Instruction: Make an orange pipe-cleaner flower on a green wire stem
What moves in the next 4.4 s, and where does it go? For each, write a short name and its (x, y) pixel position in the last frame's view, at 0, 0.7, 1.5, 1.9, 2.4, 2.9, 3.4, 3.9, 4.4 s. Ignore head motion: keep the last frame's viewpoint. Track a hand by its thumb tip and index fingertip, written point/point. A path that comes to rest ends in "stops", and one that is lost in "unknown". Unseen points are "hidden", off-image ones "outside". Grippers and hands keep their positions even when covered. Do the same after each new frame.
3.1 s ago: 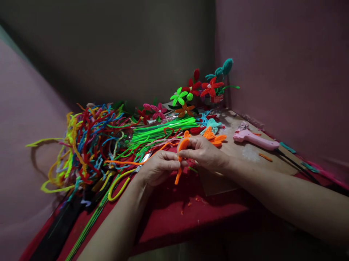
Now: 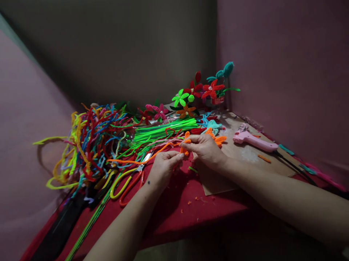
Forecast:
looped orange pipe-cleaner petal: (185, 147) (187, 137) stops
long orange pipe cleaner: (142, 162) (142, 162) (142, 162) (156, 155) (136, 151) (179, 152) (181, 123) (182, 137) (179, 139)
left hand: (187, 154)/(182, 165) (183, 152)/(181, 158) (165, 139)/(165, 141) (156, 158)/(156, 159) (166, 155)/(166, 161) (183, 161)/(184, 166) (181, 152)/(181, 162) (179, 149)/(185, 155) (178, 151)/(183, 154)
right hand: (181, 145)/(182, 149) (195, 123)/(191, 127) (196, 124)/(191, 130) (183, 144)/(185, 155) (183, 137)/(179, 141) (193, 124)/(192, 125) (199, 116)/(194, 115) (182, 146)/(179, 143) (181, 142)/(180, 143)

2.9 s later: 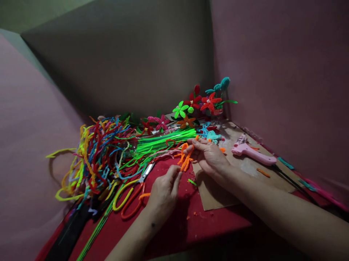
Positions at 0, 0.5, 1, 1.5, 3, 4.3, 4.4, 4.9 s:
long orange pipe cleaner: (178, 168) (179, 142) (178, 157) (174, 158) (194, 153) (181, 166) (178, 166) (172, 163)
left hand: (182, 176)/(183, 180) (180, 168)/(179, 177) (178, 165)/(183, 171) (177, 166)/(181, 171) (178, 181)/(174, 191) (182, 162)/(184, 160) (181, 161)/(182, 163) (176, 161)/(177, 159)
right hand: (191, 139)/(191, 140) (196, 133)/(191, 132) (180, 163)/(178, 159) (179, 159)/(179, 159) (205, 127)/(209, 129) (184, 148)/(179, 151) (181, 152)/(177, 157) (175, 164)/(178, 174)

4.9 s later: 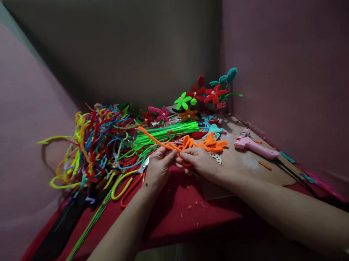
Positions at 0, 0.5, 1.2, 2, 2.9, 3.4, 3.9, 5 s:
left hand: (179, 151)/(179, 149) (178, 151)/(179, 148) (179, 153)/(179, 157) (175, 150)/(173, 159) (179, 154)/(177, 159) (177, 152)/(174, 159) stops
right hand: (178, 154)/(180, 164) (182, 148)/(176, 156) (181, 153)/(180, 159) (177, 160)/(178, 168) (179, 158)/(179, 156) (177, 162)/(179, 168) (180, 163)/(178, 166) (178, 164)/(183, 168)

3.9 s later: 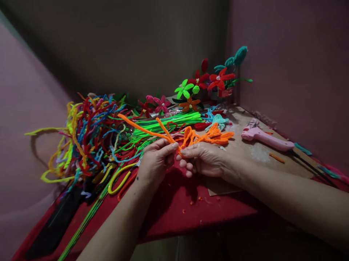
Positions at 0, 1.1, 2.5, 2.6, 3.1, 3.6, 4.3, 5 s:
long orange pipe cleaner: (174, 144) (174, 146) (178, 147) (177, 148) (178, 147) (177, 156) (176, 154) (179, 150)
left hand: (178, 144)/(172, 151) (177, 144)/(172, 149) (181, 149)/(179, 153) (180, 150)/(179, 152) (176, 149)/(179, 150) (177, 159)/(177, 163) (179, 154)/(173, 161) (182, 157)/(177, 162)
right hand: (181, 156)/(179, 158) (179, 157)/(184, 160) (180, 154)/(184, 157) (180, 153)/(184, 157) (181, 155)/(184, 159) (183, 165)/(184, 166) (185, 155)/(183, 161) (185, 157)/(185, 163)

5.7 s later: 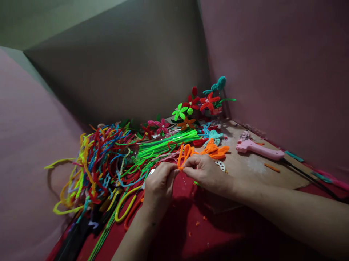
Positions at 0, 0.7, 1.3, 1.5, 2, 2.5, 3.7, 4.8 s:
long orange pipe cleaner: (180, 166) (176, 170) (181, 175) (180, 176) (184, 174) (184, 172) (186, 176) (188, 168)
left hand: (178, 171)/(180, 171) (177, 173)/(176, 181) (179, 174)/(179, 178) (179, 174)/(178, 179) (180, 166)/(179, 170) (179, 166)/(179, 171) (180, 167)/(178, 172) (182, 166)/(181, 157)
right hand: (185, 169)/(185, 176) (180, 172)/(175, 173) (182, 182)/(185, 180) (182, 182)/(183, 182) (179, 174)/(183, 175) (182, 177)/(186, 183) (184, 181)/(189, 186) (184, 165)/(184, 165)

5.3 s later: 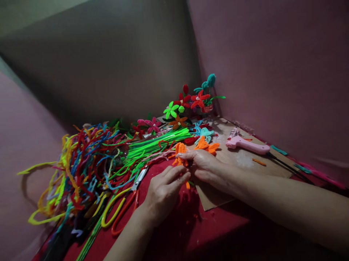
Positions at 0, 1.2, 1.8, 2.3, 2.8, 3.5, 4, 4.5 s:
long orange pipe cleaner: (181, 160) (171, 163) (172, 158) (172, 159) (170, 161) (173, 158) (177, 161) (175, 157)
left hand: (182, 180)/(194, 176) (172, 173)/(175, 177) (164, 167)/(164, 161) (172, 174)/(171, 171) (171, 173)/(171, 165) (173, 172)/(174, 168) (177, 185)/(178, 188) (178, 165)/(180, 164)
right hand: (177, 158)/(181, 157) (177, 173)/(175, 175) (179, 168)/(176, 165) (173, 167)/(171, 165) (173, 172)/(170, 170) (176, 162)/(175, 163) (176, 160)/(182, 161) (174, 161)/(178, 166)

